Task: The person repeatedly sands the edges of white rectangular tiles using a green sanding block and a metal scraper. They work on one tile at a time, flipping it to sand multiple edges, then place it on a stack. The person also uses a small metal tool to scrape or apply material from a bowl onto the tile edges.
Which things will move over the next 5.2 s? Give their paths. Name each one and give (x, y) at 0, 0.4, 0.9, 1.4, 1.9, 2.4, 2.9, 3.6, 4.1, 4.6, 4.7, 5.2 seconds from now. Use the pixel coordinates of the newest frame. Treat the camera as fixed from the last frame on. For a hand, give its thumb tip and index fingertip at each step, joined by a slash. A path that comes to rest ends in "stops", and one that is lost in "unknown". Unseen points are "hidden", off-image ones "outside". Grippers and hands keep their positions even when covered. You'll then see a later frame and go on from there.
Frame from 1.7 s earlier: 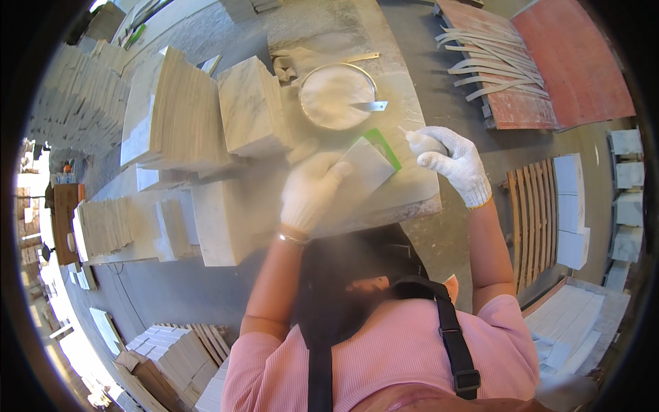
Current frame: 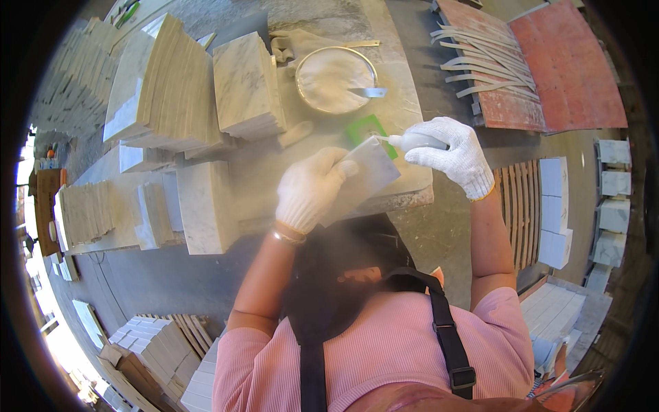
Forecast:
white rectangular marble tile: hidden (359, 177) (352, 158) (342, 139) (338, 140) (335, 134) (337, 134) (323, 130) (364, 171) (350, 164) (354, 167) (384, 167)
flat metal scraper blade: (369, 93) (369, 93) (369, 93) (369, 93) (369, 92) (356, 85) (361, 84) (374, 93) (405, 123) (425, 151) (429, 156) (445, 182)
small white glue bottle: (414, 142) (416, 141) (424, 83) (392, 75) hidden hidden hidden (391, 76) stops
right hand: (412, 157)/(409, 138) (412, 154)/(409, 139) (421, 83)/(421, 73) (394, 82)/(396, 69) (373, 95)/(373, 86) (370, 83)/(366, 79) (382, 85)/(375, 76) (393, 100)/(388, 84) (416, 133)/(416, 124) (363, 144)/(359, 134) (384, 146)/(377, 132) (445, 195)/(443, 189)

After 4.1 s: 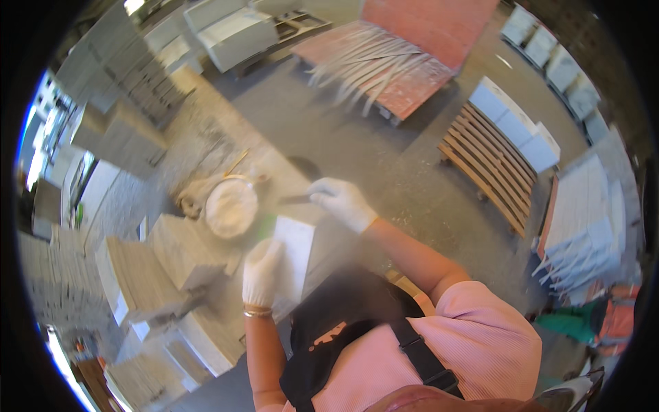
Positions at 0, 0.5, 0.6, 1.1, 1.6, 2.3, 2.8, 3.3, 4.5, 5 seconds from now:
white rectangular marble tile: (290, 257) (275, 260) (281, 260) (313, 239) (323, 235) (334, 229) (333, 229) (334, 227) (332, 227) (313, 229)
flat metal scraper blade: (297, 199) (329, 205) (336, 206) (367, 212) (369, 218) (349, 224) (352, 226) (348, 223) (375, 216) (422, 203)
left hand: (276, 242)/(283, 244) (262, 246)/(269, 245) (269, 245)/(275, 246) (313, 231)/(308, 224) (323, 230)/(317, 212) (335, 208)/(327, 189) (336, 207)/(328, 190) (335, 205)/(328, 190) (341, 217)/(324, 200) (382, 240)/(375, 212)
right hand: (313, 197)/(309, 190) (287, 233)/(281, 227) (300, 225)/(289, 218) (376, 221)/(374, 216) (379, 223)/(374, 222) (366, 224)/(356, 215) (368, 235)/(358, 224) (368, 224)/(357, 216) (384, 232)/(384, 205) (421, 225)/(423, 198)

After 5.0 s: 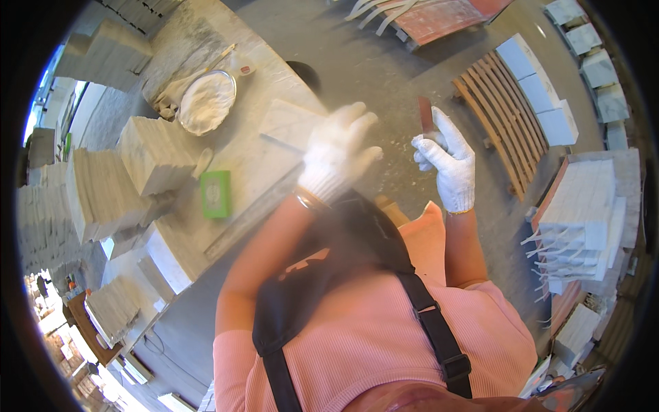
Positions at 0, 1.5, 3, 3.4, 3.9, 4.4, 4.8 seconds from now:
white rectangular marble tile: (293, 129) (279, 131) (284, 129) stops
flat metal scraper blade: (426, 116) (297, 129) (303, 133) (304, 133) (308, 132) stops
left hand: (372, 152)/(369, 118) (277, 133)/(282, 125) stops
right hand: (421, 143)/(428, 114) (320, 120)/(305, 118) (327, 125)/(309, 118) (329, 127)/(310, 124) (332, 127)/(315, 120) (334, 124)/(320, 118) (335, 125)/(321, 118)

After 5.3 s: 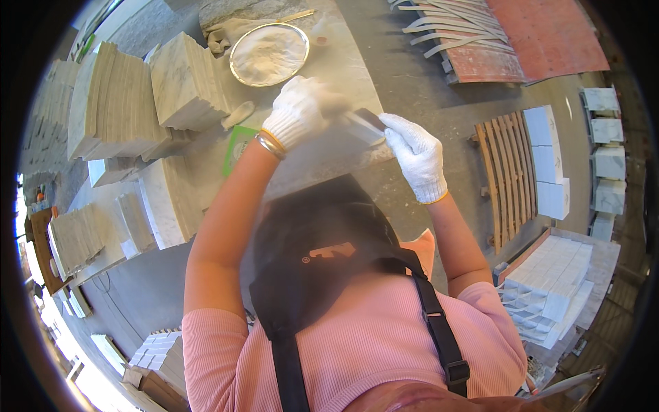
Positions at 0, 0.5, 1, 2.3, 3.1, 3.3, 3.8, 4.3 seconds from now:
white rectangular marble tile: (345, 118) (345, 119) (346, 119) (337, 151) (349, 131) (349, 132) (349, 132) (356, 132)
flat metal scraper blade: (372, 119) (382, 119) (392, 123) (425, 117) (385, 138) (382, 141) (367, 150) (377, 135)
left hand: (335, 119)/(341, 109) (334, 119)/(340, 109) (332, 117)/(341, 110) (334, 133)/(333, 139) (353, 149)/(353, 120) (355, 155)/(352, 116) (353, 155)/(351, 118) (359, 154)/(354, 119)
right hand: (389, 135)/(384, 117) (392, 140)/(391, 120) (402, 144)/(402, 123) (428, 141)/(427, 118) (399, 150)/(394, 140) (395, 154)/(390, 138) (380, 162)/(378, 145) (390, 150)/(386, 131)

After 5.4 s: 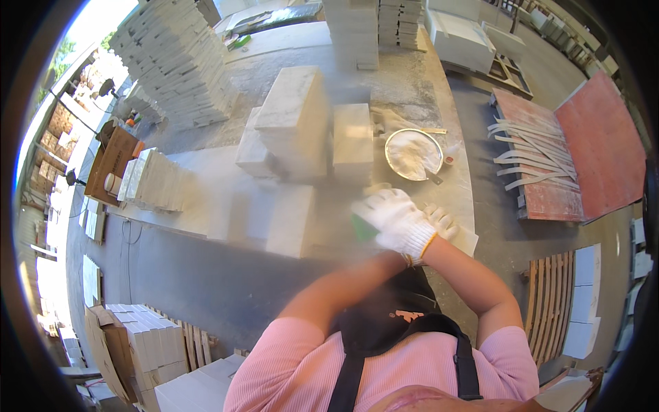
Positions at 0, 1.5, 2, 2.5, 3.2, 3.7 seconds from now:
green sanding block: (364, 227) (483, 247) (491, 251) (482, 248) (482, 252) (485, 245)
left hand: (445, 243)/(449, 228) (452, 260)/(464, 233) stops
right hand: (377, 229)/(358, 206) (488, 238)/(490, 235) (488, 242)/(499, 232) (482, 240)/(495, 231) (486, 242)/(496, 233) (487, 237)/(495, 230)

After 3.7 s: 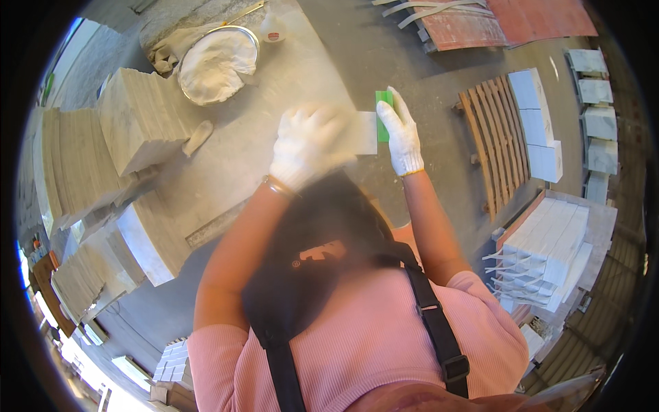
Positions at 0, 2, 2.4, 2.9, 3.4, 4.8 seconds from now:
green sanding block: (384, 115) (391, 122) (402, 132) (393, 143) (385, 140) (362, 120)
left hand: (344, 155)/(344, 118) (346, 156)/(343, 116) (336, 147)/(349, 125) (356, 127)/(347, 88) (358, 124)/(348, 86) (334, 120)/(326, 86)
right hand: (382, 106)/(392, 89) (391, 108)/(395, 95) (415, 121)/(404, 104) (393, 138)/(389, 113) (381, 138)/(381, 109) (357, 125)/(355, 98)

